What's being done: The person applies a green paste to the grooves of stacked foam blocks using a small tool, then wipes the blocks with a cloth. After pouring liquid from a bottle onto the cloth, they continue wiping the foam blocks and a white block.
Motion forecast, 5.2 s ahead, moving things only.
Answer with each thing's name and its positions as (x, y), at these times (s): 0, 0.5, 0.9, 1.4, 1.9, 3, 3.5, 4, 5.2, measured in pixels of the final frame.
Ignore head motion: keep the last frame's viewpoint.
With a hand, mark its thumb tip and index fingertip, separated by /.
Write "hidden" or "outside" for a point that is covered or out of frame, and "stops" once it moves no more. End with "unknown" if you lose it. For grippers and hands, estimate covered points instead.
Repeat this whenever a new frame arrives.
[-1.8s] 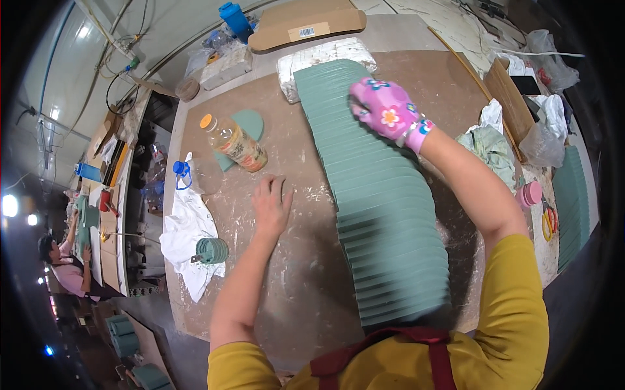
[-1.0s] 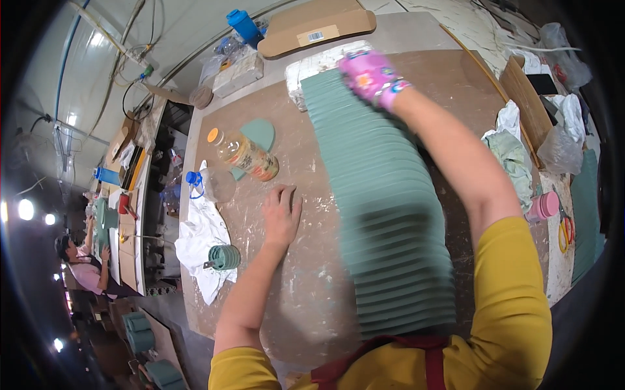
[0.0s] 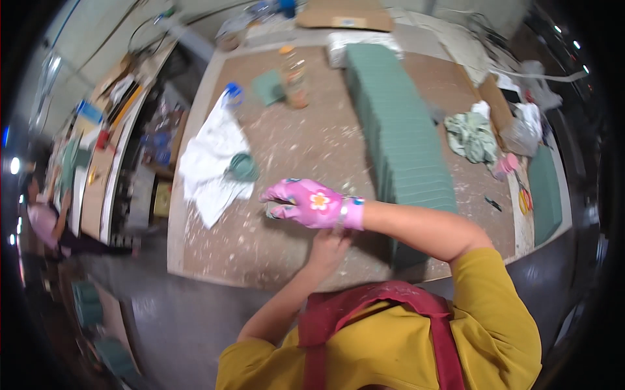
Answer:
small grey-green applicator pad: (269, 208) (245, 200) (230, 195) stops
green-stained wiping cloth: (471, 136) (471, 136) (471, 136) (463, 131) (459, 216) (350, 225) (409, 172) (438, 173) (339, 172)
left hand: (349, 236)/(347, 223) (314, 269)/(315, 264) (366, 264)/(355, 231) (408, 238)/(370, 208) (416, 235)/(383, 200) (401, 243)/(396, 217) (407, 236)/(378, 200) (408, 228)/(383, 192) (395, 217)/(385, 201)
right hand: (274, 214)/(266, 198) (218, 200)/(219, 188) (459, 122)/(462, 107) (472, 131)/(476, 118) (462, 216)/(461, 199) (376, 227)/(368, 207) (418, 181)/(417, 164) (442, 182)/(436, 167) (347, 163)/(342, 146)

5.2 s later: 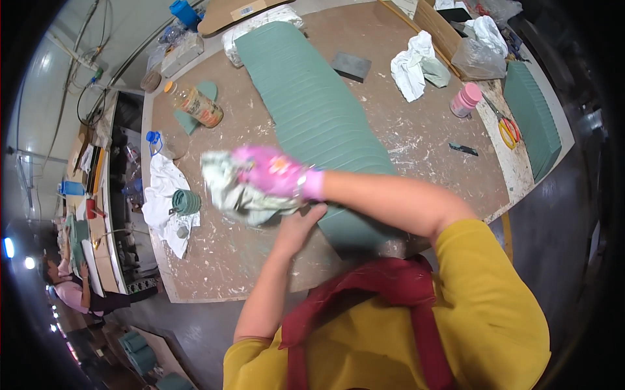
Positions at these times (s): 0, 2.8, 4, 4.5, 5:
green-stained wiping cloth: (239, 190) (321, 67) (246, 72) (344, 64) (278, 51)
left hand: (323, 209)/(314, 191) (304, 130)/(277, 114) (288, 114)/(268, 105) (288, 110)/(259, 100) (286, 101)/(258, 93)
right hand: (243, 179)/(237, 161) (313, 69)/(309, 60) (268, 69)/(245, 55) (352, 67)/(345, 59) (273, 54)/(271, 51)

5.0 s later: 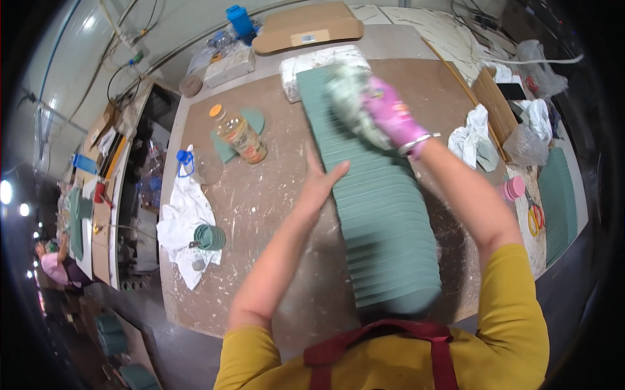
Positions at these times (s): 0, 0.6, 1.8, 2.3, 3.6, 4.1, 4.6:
green-stained wiping cloth: (353, 102) (294, 112) (335, 92) (395, 95) (284, 79) (311, 70) (325, 70)
left hand: (352, 164)/(317, 140) (345, 152)/(316, 133) (341, 119)/(318, 104) (342, 119)/(305, 104) (346, 118)/(312, 100) (338, 119)/(309, 102) (335, 118)/(306, 101)
right hand: (349, 106)/(345, 99) (310, 124)/(298, 108) (338, 92)/(332, 84) (391, 81)/(383, 75) (290, 70)/(288, 64) (324, 73)/(314, 63) (341, 81)/(332, 70)

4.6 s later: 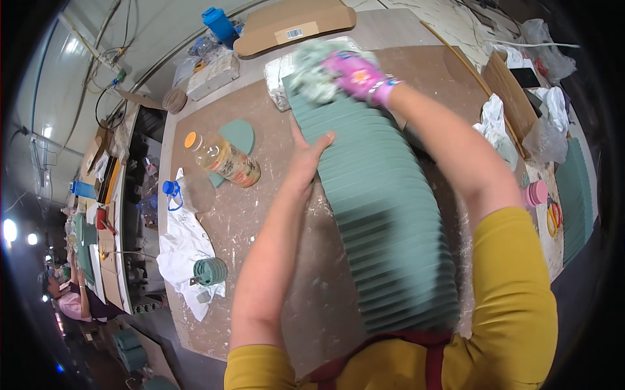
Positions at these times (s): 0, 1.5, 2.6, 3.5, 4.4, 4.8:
green-stained wiping cloth: (317, 72) (287, 100) (296, 206) (330, 195) (332, 112) (290, 120)
left hand: (334, 131)/(299, 111) (302, 116)/(294, 99) (305, 202)/(299, 190) (347, 207)/(342, 185) (379, 98)/(355, 81) (303, 83)/(291, 84)
right hand: (337, 84)/(326, 71) (379, 223)/(381, 170) (396, 332)/(396, 278) (395, 331)/(395, 273) (395, 339)/(392, 287) (395, 339)/(390, 290)

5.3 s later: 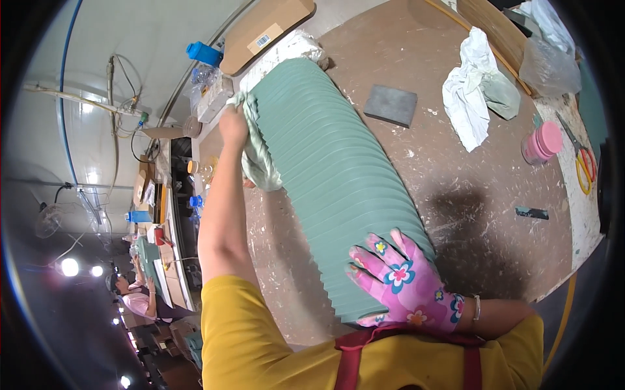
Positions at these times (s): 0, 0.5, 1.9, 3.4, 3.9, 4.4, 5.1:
green-stained wiping cloth: (256, 141) (303, 127) (277, 157) (291, 344) (317, 329) (371, 286) (320, 327)
plastic bottle with orange cap: (202, 170) (202, 170) (202, 170) (202, 170) (202, 170) (218, 172) (250, 357)
left hand: (244, 99)/(239, 98) (314, 130)/(316, 122) (287, 148)/(279, 140) (263, 337)/(284, 315) (234, 205)/(229, 195) (244, 169)/(230, 163) (258, 333)/(247, 319)
right hand: (360, 320)/(356, 270) (360, 320)/(354, 270) (363, 318)/(356, 268) (300, 334)/(294, 317) (325, 336)/(317, 309) (392, 294)/(377, 270) (332, 319)/(315, 302)

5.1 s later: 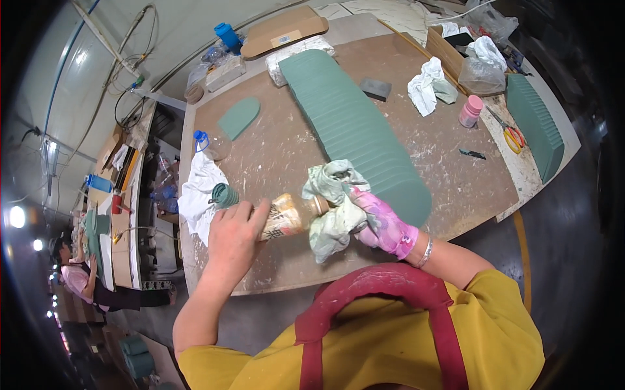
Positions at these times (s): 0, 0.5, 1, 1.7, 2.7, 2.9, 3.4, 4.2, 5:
green-stained wiping cloth: (335, 208) (348, 211) (339, 215) (334, 214) (431, 124) (438, 123) (349, 152) (363, 197) (402, 133)
plastic bottle with orange cap: (276, 218) (278, 243) (285, 243) (265, 239) (248, 113) (245, 119) (255, 119) stops
left hand: (259, 237)/(263, 200) (255, 241)/(267, 220) (252, 242)/(266, 220) (240, 244)/(251, 224) (259, 116)/(241, 113) (253, 122)/(233, 123) (380, 214)/(339, 188) (376, 214)/(346, 181) (381, 214)/(337, 184)
right hand: (350, 186)/(331, 181) (366, 188)/(345, 186) (358, 194)/(336, 189) (351, 192)/(330, 186) (432, 133)/(431, 115) (458, 116)/(446, 106) (365, 159)/(350, 140) (378, 217)/(357, 203) (410, 133)/(404, 120)

